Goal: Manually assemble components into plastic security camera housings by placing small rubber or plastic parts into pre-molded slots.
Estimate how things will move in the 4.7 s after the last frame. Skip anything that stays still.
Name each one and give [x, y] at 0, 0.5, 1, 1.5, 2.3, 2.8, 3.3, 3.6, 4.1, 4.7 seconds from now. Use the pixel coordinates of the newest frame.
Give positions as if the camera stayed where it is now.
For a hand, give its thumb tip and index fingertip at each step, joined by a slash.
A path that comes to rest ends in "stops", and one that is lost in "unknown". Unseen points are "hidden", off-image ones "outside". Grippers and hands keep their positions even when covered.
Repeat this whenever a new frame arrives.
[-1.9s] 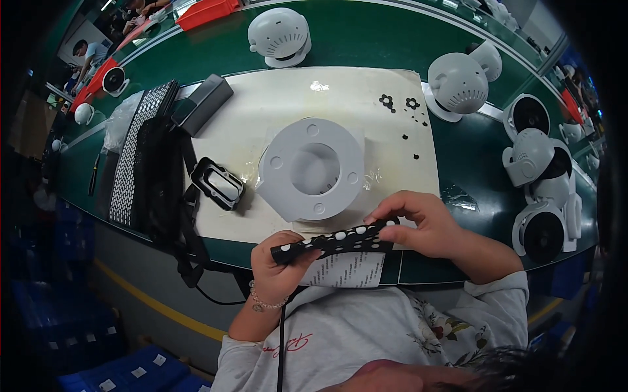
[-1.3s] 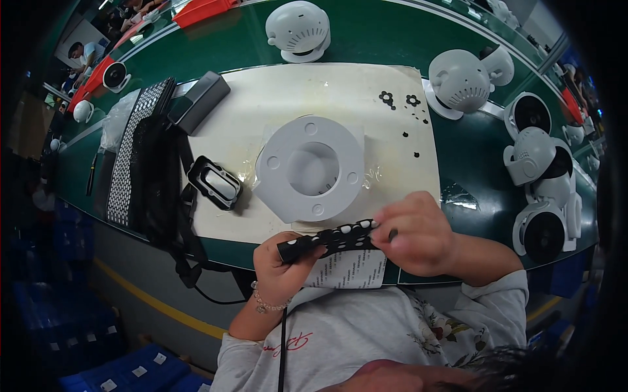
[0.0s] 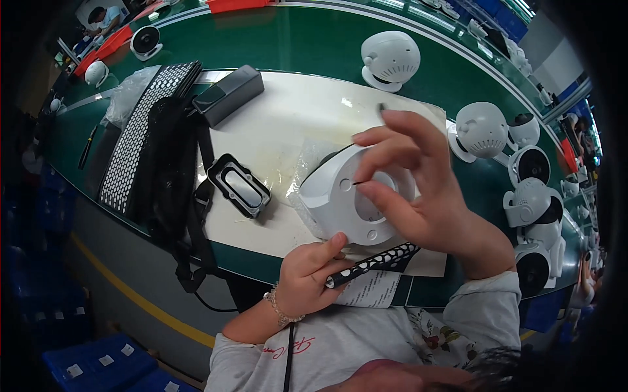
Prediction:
black sheet of adhesive rubber pads: [373, 265] [370, 266] [367, 263] [368, 261] [370, 257] [369, 271] [366, 276] [363, 275] [364, 268] [360, 263]
white camera housing: [353, 194] [338, 199] [351, 195] [355, 200] [365, 197] [400, 185] [413, 52] [433, 61] stops
white camera housing: [390, 60] [390, 60] [390, 60] [390, 60] [390, 60] [390, 60] [390, 60] [390, 60] [514, 107] [370, 195]
white camera housing: [480, 130] [480, 130] [480, 130] [480, 130] [480, 130] [480, 130] [480, 130] [493, 137] [515, 158] [515, 158]
left hand: [342, 276]/[348, 263] [344, 275]/[350, 261] [344, 269]/[348, 258] [345, 267]/[348, 257] [341, 263]/[339, 251] [337, 278]/[341, 266] [331, 286]/[343, 271] [329, 284]/[340, 269] [339, 274]/[337, 263] [338, 268]/[332, 256]
right hand: [377, 187]/[386, 112] [384, 192]/[356, 163] [380, 236]/[382, 230] [379, 255]/[377, 236] [408, 218]/[407, 206] [416, 179]/[399, 163] [394, 83]/[396, 83] [437, 100]/[441, 99] [479, 118]/[481, 109] [403, 175]/[398, 144]

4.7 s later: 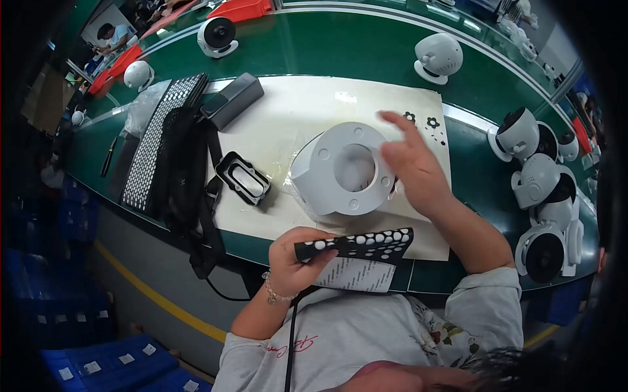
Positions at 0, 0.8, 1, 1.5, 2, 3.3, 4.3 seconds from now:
black sheet of adhesive rubber pads: [355, 245] [358, 239] [354, 241] [352, 247] [362, 246] [369, 244] [364, 243]
white camera housing: [343, 171] [344, 171] [344, 171] [344, 171] [344, 171] [337, 172] [317, 174]
left hand: [334, 250]/[328, 238] [338, 251]/[331, 247] [338, 253]/[330, 248] [343, 255]/[335, 253] [342, 257]/[338, 252] [340, 252]/[346, 240] [342, 251]/[344, 240]
right hand: [385, 154]/[381, 127] [394, 234]/[391, 208] [391, 240]/[391, 229] [380, 250]/[384, 242] [380, 248]/[382, 218] [359, 157]/[356, 97] [370, 216]/[369, 208]

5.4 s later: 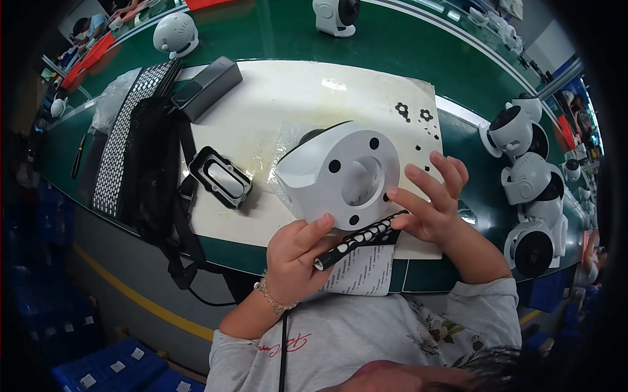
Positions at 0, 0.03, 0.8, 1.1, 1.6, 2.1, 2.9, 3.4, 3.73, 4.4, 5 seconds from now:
black sheet of adhesive rubber pads: [363, 240] [363, 240] [367, 255] [364, 254] [364, 254] [362, 252] [341, 251] [332, 254] [329, 258] [334, 260] [371, 244]
white camera housing: [339, 175] [340, 175] [478, 65] [487, 72] stops
white camera housing: [337, 15] [337, 15] [337, 15] [337, 15] [376, 13] [351, 143] [339, 169] stops
left hand: [330, 252]/[338, 239] [331, 252]/[338, 239] [332, 265]/[339, 248] [330, 263]/[337, 247] [332, 264]/[339, 247] [327, 264]/[335, 248] [326, 259]/[325, 249] [326, 261]/[322, 253] [327, 261]/[327, 251] [333, 261]/[335, 247] [332, 255]/[341, 238]
right hand: [391, 223]/[402, 190] [392, 224]/[401, 188] [457, 89]/[456, 85] [409, 63]/[405, 57] [385, 41]/[395, 34] [351, 77]/[374, 99] [366, 263]/[366, 259] [365, 258]/[361, 263] [356, 270]/[363, 273] [351, 276]/[356, 291] [388, 130]/[407, 57]

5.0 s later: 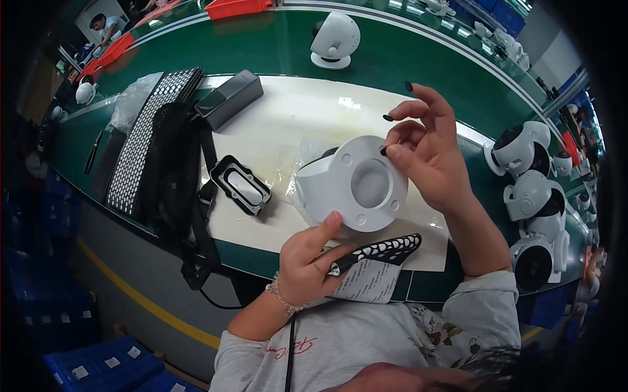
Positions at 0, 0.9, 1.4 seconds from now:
right hand: [398, 149]/[417, 84] [371, 179]/[363, 129] [370, 223]/[374, 218]

